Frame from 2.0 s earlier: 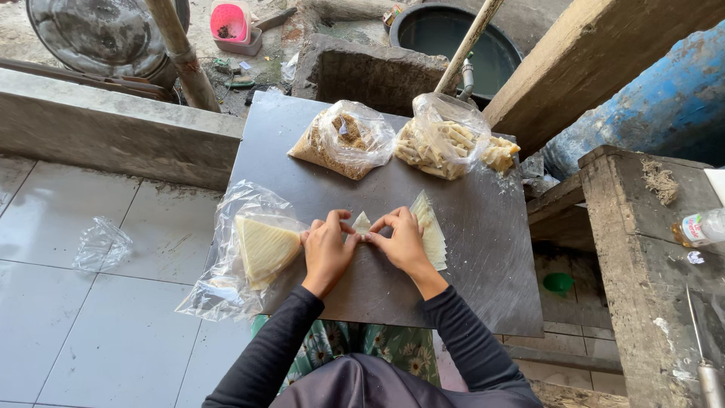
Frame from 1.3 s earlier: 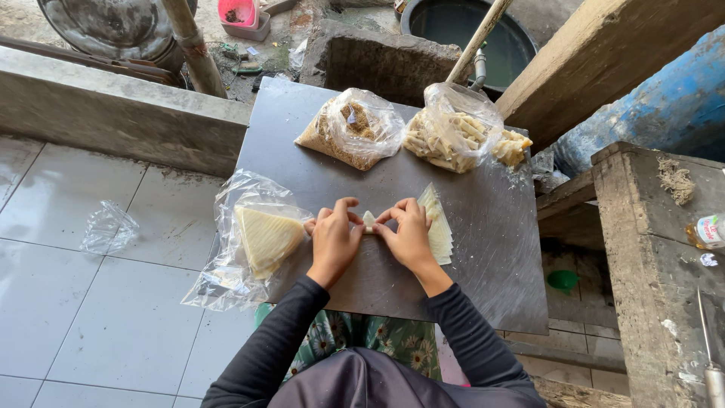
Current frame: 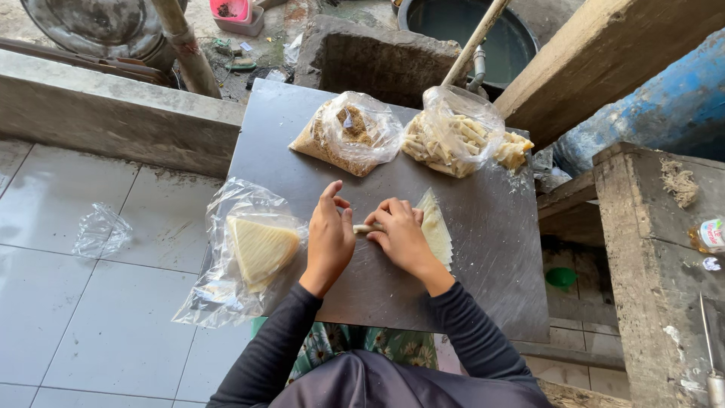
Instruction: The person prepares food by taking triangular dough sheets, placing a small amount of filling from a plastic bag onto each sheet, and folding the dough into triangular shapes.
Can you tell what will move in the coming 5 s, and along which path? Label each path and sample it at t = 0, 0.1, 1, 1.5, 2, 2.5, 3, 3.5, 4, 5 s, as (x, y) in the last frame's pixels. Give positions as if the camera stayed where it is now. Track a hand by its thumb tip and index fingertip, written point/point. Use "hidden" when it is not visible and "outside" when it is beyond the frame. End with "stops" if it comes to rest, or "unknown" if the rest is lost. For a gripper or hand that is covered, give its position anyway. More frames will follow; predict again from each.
triangular dough sheet: hidden hidden (419, 224) (440, 196) (358, 240) stops
small white scoop: (348, 119) (348, 119) (348, 119) (348, 119) (348, 119) (333, 120) (346, 126) (342, 126) (349, 110) hidden
left hand: (347, 212)/(336, 184) (349, 217)/(337, 189) (411, 250)/(400, 224) (386, 237)/(383, 218) (338, 242)/(322, 218) (336, 248)/(321, 221) stops
right hand: (368, 235)/(368, 224) (371, 233)/(370, 222) (416, 260)/(417, 248) (451, 186)/(449, 181) (371, 172)/(363, 168) (332, 114)/(337, 109) (359, 117)/(356, 110) (343, 128)/(349, 120) (357, 113)/(360, 105) (356, 121)/(359, 119)

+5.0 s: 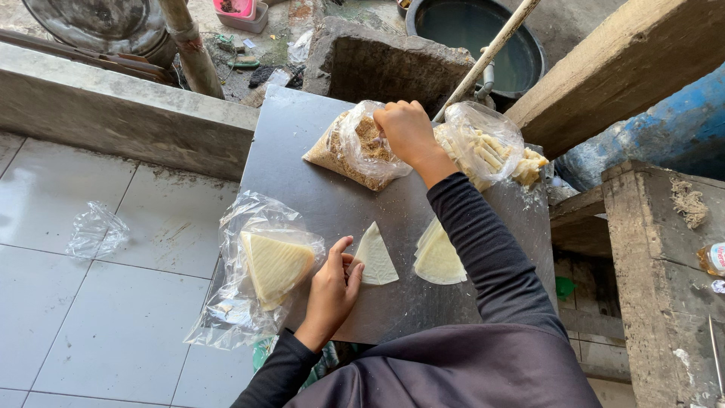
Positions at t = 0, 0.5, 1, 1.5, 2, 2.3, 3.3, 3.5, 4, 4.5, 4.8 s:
small white scoop: hidden hidden (388, 136) (401, 205) (378, 266) (372, 271) (407, 166) (384, 137) (370, 143) stops
left hand: (360, 265)/(348, 238) (361, 266)/(348, 238) (363, 272)/(346, 243) (363, 280)/(347, 250) (366, 282)/(349, 253) (364, 282)/(348, 253) (356, 276)/(348, 251) (367, 277)/(354, 250) (373, 274)/(359, 244) stops
right hand: (380, 131)/(384, 129) (376, 141)/(374, 137) (383, 135)/(385, 131) (412, 208)/(412, 203) (393, 263)/(389, 263) (388, 270)/(384, 268) (424, 180)/(421, 175) (391, 144)/(391, 138) (399, 278)/(406, 270) (393, 279)/(402, 268) (392, 274)/(396, 271)

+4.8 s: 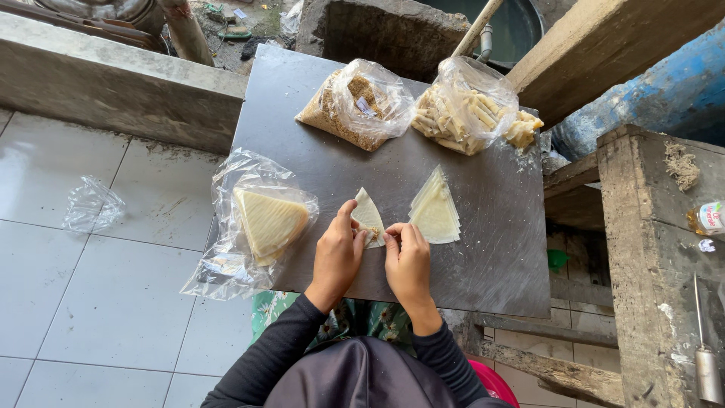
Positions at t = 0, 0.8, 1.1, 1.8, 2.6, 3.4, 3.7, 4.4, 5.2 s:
left hand: (364, 232)/(352, 201) (366, 249)/(371, 226) (365, 253)/(374, 229) (365, 244)/(369, 223) (355, 218)/(365, 202) (366, 229)/(367, 212) (365, 225)/(363, 214) (363, 225)/(360, 212) (360, 222)/(348, 193)
right hand: (385, 233)/(389, 231) (377, 248)/(371, 235) (377, 251)/(373, 238) (378, 243)/(373, 234) (372, 220)/(377, 212) (379, 227)/(378, 221) (377, 225)/(378, 222) (376, 225)/(378, 221) (367, 222)/(377, 218)

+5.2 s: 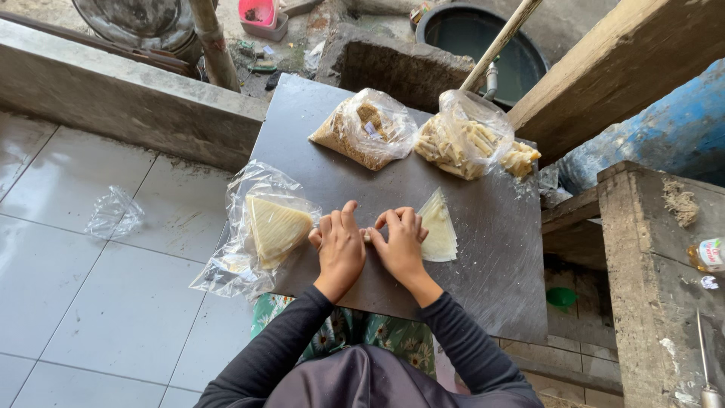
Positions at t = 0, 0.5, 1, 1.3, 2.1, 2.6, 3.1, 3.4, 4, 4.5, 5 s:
triangular dough sheet: (366, 235) (372, 227) (483, 153) hidden hidden hidden hidden hidden hidden hidden hidden
triangular dough sheet: hidden hidden hidden (430, 217) (468, 216) (407, 186) (368, 234) stops
small white scoop: (368, 128) (368, 128) (368, 128) (368, 128) (368, 128) (368, 128) (368, 128) (364, 123) (375, 125) (383, 127) (383, 146)
left hand: (362, 232)/(351, 203) (363, 210)/(350, 181) (410, 249)/(407, 216) (413, 242)/(410, 213) (419, 241)/(430, 228) (352, 210)/(348, 191) (351, 247)/(340, 216) (348, 244)/(342, 216) (348, 242)/(343, 216) (351, 242)/(340, 214) (347, 245)/(335, 219)
right hand: (368, 232)/(378, 229) (370, 232)/(371, 222) (466, 142)/(483, 143) (417, 243)/(431, 227) (486, 211)/(482, 207) (418, 186)/(416, 182) (387, 129)/(385, 124) (368, 134)/(372, 128) (375, 108)/(373, 114) (377, 120)/(377, 119) (392, 152)/(392, 148)

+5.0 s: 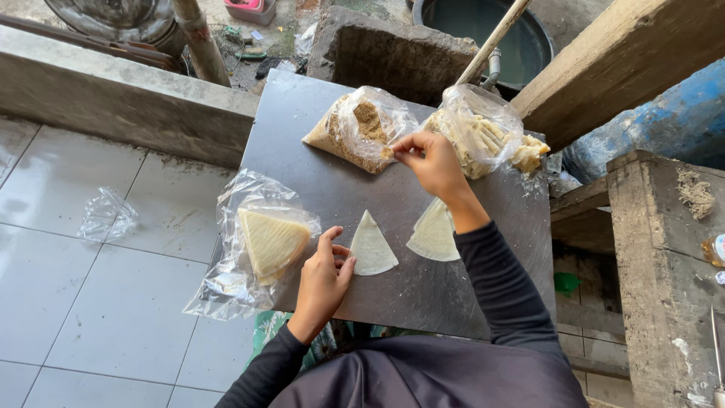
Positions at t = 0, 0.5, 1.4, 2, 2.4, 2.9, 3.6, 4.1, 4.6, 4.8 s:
triangular dough sheet: (370, 248) (369, 245) (372, 247) (372, 243) (371, 240) stops
small white scoop: (387, 152) (367, 252) (400, 145) (375, 120) stops
left hand: (352, 258)/(337, 230) (354, 262)/(341, 234) (355, 261)/(344, 231) (365, 259)/(353, 225) (364, 264)/(358, 228) (369, 271)/(378, 243) (370, 261)/(377, 236) (368, 248)/(367, 217) (373, 249)/(369, 231) (373, 250)/(359, 225)
right hand: (396, 157)/(396, 152) (376, 246)/(371, 246) (403, 146)/(407, 147) (394, 257)/(402, 251) (378, 268)/(382, 256) (382, 271)/(377, 257) (380, 263)/(378, 256) (375, 249)/(382, 237) (379, 252)/(382, 247) (374, 250)/(382, 245)

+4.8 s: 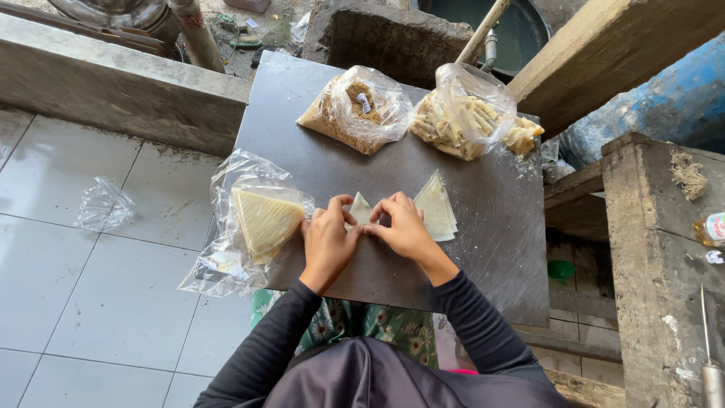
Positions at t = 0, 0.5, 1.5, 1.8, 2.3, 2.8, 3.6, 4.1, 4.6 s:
left hand: (363, 226)/(350, 201) (361, 221)/(357, 204) (356, 226)/(363, 205) (360, 217)/(351, 194) (338, 186)/(332, 147) (388, 224)/(387, 194) (408, 219)/(412, 189) (417, 220)/(419, 189) (416, 219)/(418, 187)
right hand: (366, 227)/(374, 223) (373, 222)/(376, 218) (373, 229)/(375, 224) (371, 217)/(378, 212) (364, 192)/(367, 182) (498, 101)/(492, 98) (396, 106)/(388, 99) (360, 101)/(359, 105) (366, 84)/(359, 80)

